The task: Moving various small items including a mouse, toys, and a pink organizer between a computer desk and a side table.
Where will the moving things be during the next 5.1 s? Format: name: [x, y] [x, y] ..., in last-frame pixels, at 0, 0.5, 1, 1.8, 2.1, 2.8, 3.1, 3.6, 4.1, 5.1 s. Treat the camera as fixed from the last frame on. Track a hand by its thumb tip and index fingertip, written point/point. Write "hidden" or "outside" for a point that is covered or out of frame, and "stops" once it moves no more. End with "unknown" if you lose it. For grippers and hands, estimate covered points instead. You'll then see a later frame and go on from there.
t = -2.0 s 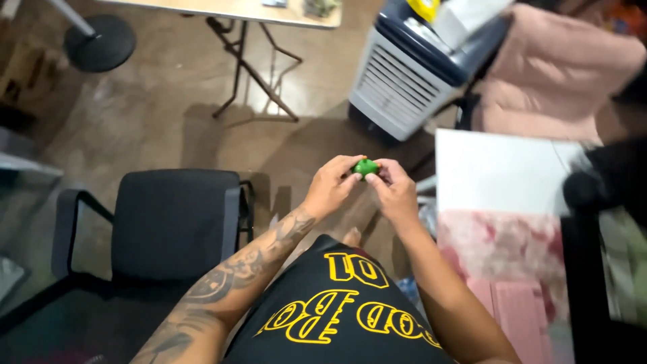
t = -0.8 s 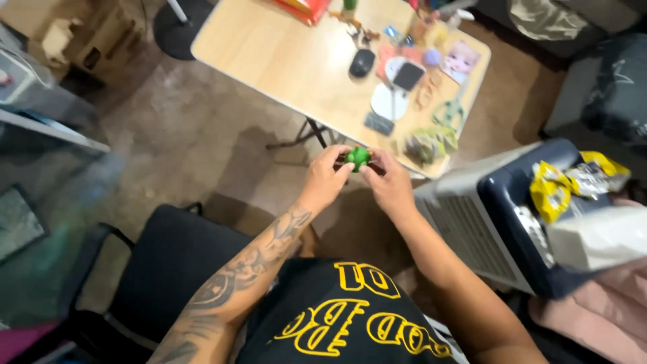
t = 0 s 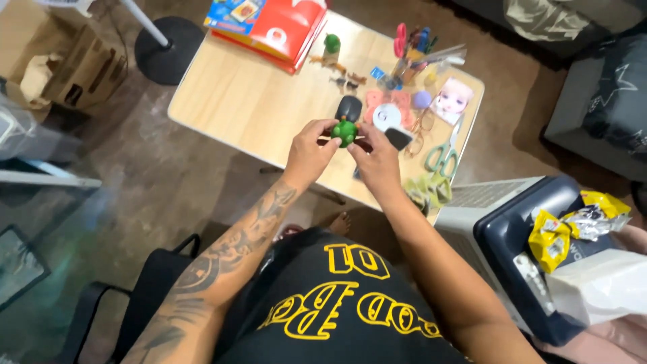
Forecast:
small green toy figure: [345, 131] [352, 85] [356, 44] [360, 47] [358, 53] [358, 53] [358, 53] hidden hidden hidden
left hand: [337, 140]/[337, 122] [347, 86]/[344, 72] [341, 41]/[347, 23] [347, 47]/[350, 30] [340, 43]/[343, 23] [457, 128]/[485, 105] [491, 283]/[527, 274] outside outside outside
right hand: [349, 146]/[357, 126] [353, 84]/[361, 71] [353, 36]/[364, 28] [358, 40]/[373, 28] [351, 39]/[368, 27] [471, 166]/[505, 163] [496, 312]/[532, 330] outside outside outside

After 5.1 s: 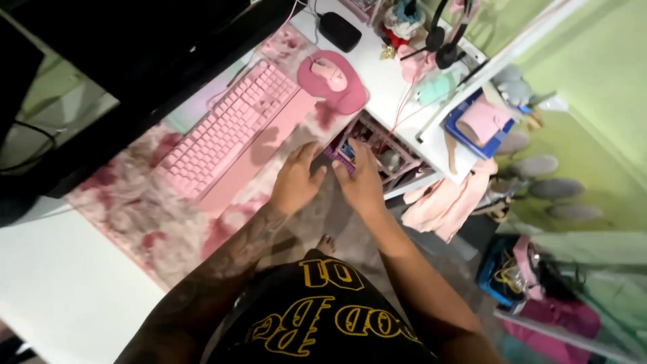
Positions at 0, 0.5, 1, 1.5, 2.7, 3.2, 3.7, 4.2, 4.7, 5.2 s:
black oval wireless charging pad: [340, 31] [340, 31] [340, 31] [335, 23] [346, 36] [350, 38] [301, 50] [242, 154] outside outside
left hand: [323, 169]/[316, 142] [331, 107]/[323, 83] [324, 54]/[318, 32] [323, 45]/[314, 31] [327, 19]/[325, 24] [332, 22]/[335, 34] [285, 40]/[289, 45] [237, 170]/[217, 170] outside outside
right hand: [335, 164]/[350, 140] [343, 98]/[355, 78] [336, 54]/[345, 37] [336, 29]/[344, 7] [339, 30]/[355, 4] [344, 32]/[358, 5] [319, 40]/[314, 33] [256, 134]/[236, 132] [239, 347]/[213, 353] outside

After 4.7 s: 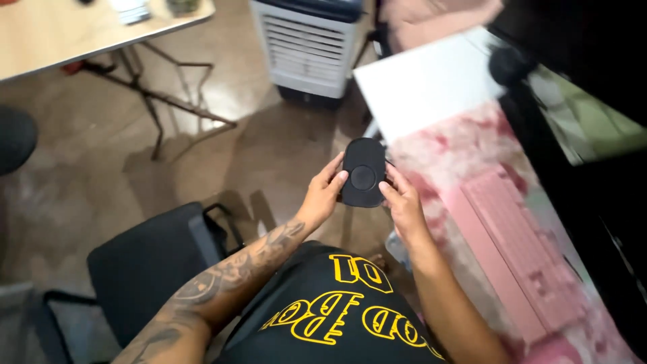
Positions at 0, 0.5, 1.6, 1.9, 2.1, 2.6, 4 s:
black oval wireless charging pad: [363, 173] [253, 104] outside outside outside outside outside
left hand: [345, 173]/[344, 153] [245, 116]/[241, 103] [79, 23]/[73, 15] [66, 13]/[58, 3] [65, 10]/[55, 0] [67, 7]/outside outside
right hand: [382, 184]/[382, 164] [286, 113]/[279, 99] [108, 4]/outside outside outside outside [231, 9]/[252, 6]

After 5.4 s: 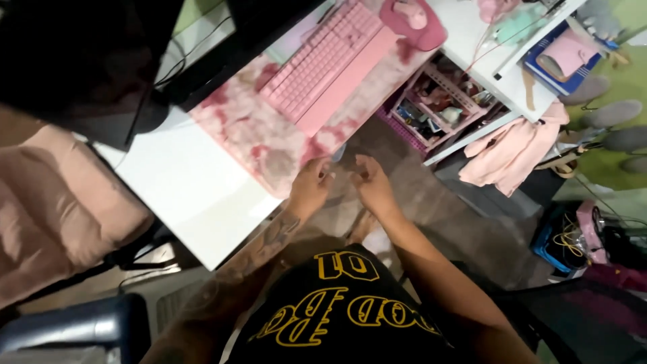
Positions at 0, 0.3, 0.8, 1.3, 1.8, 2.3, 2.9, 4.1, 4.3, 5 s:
left hand: [331, 175]/[328, 158] [382, 129]/[378, 113] [411, 85]/[405, 75] [413, 28]/[407, 17] [393, 5]/outside outside outside outside outside outside
right hand: [352, 175]/[358, 157] [400, 131]/[402, 117] [419, 82]/[422, 69] [418, 31]/[418, 25] [401, 4]/outside outside outside outside outside outside

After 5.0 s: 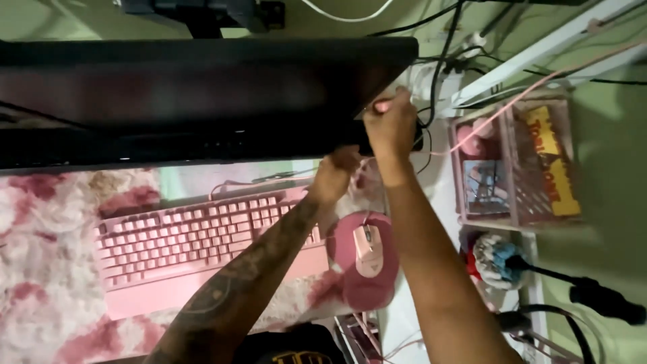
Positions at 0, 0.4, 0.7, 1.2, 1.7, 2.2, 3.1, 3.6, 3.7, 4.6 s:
small pink toy: [382, 105] [350, 215] [287, 245] outside outside outside outside outside outside outside
left hand: [350, 161]/[354, 154] [340, 211]/[345, 203] [283, 232]/[290, 226] outside/[101, 359] outside outside outside outside outside outside
right hand: [372, 103]/[391, 89] [342, 208]/[355, 185] [291, 248]/[300, 216] outside outside outside outside outside outside outside

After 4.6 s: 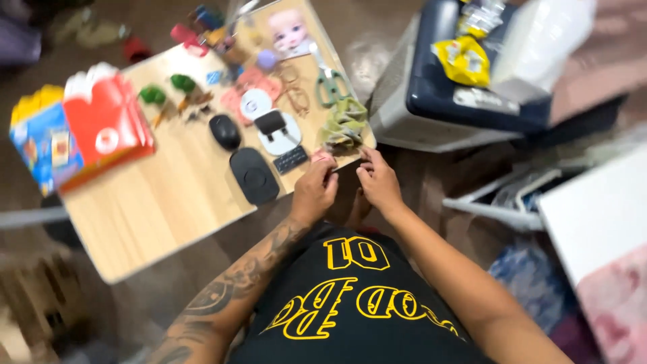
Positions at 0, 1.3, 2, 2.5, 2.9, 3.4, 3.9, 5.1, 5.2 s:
left hand: [335, 175]/[334, 165] outside outside outside outside outside outside outside outside
right hand: [359, 169]/[361, 149] outside outside outside outside outside outside outside outside

